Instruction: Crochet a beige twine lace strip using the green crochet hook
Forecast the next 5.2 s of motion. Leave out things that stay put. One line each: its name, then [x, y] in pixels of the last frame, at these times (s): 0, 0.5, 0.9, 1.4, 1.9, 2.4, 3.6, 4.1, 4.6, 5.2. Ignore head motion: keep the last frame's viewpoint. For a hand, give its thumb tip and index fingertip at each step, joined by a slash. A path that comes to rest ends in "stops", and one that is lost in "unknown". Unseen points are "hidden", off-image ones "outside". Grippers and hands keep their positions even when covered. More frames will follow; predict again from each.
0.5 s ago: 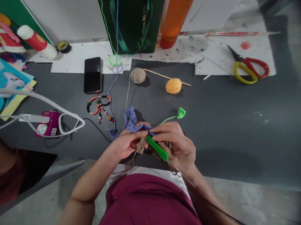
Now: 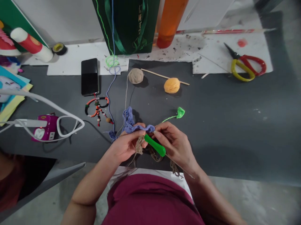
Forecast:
blue crocheted strip: [132, 127] [134, 126] [134, 127] [138, 129] [143, 124] [140, 119] [146, 105] [153, 108] [170, 111] [204, 113]
green crochet hook: [159, 148] [157, 147] [165, 156] [171, 163] [162, 139] [166, 146] [169, 165] [166, 151] [138, 115] [142, 120]
beige twine lace strip: [153, 154] [154, 156] [155, 157] [156, 160] [156, 158] [150, 158] [152, 159] [153, 157] [154, 140] [154, 141]
left hand: [148, 132]/[144, 128] [150, 132]/[144, 128] [153, 134]/[151, 133] [157, 138]/[153, 141] [146, 127]/[142, 126] [147, 131]/[146, 132] [152, 145]/[158, 134] [147, 134]/[150, 123] [122, 119]/[113, 108] [128, 120]/[126, 115]
right hand: [151, 132]/[153, 135] [158, 130]/[155, 133] [151, 134]/[154, 134] [160, 127]/[161, 136] [169, 121]/[169, 126] [150, 125]/[143, 126] [155, 120]/[140, 114] [153, 116]/[150, 118] [178, 104]/[180, 102] [199, 83]/[190, 97]

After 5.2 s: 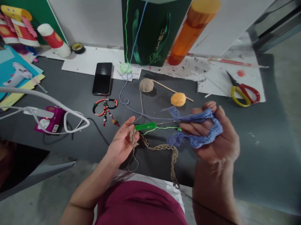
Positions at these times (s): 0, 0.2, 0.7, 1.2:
blue crocheted strip: [212, 128] [215, 106] [150, 116] [122, 111]
green crochet hook: [149, 126] [149, 128] [176, 176] [174, 159]
beige twine lace strip: [159, 148] [160, 148] [171, 156] [167, 158]
left hand: [135, 123]/[134, 119] [137, 124]/[134, 120] [156, 147]/[139, 144] [157, 143]/[150, 132]
right hand: [209, 101]/[200, 112] [218, 85]/[198, 87] [148, 111]/[147, 110] [153, 104]/[149, 102]

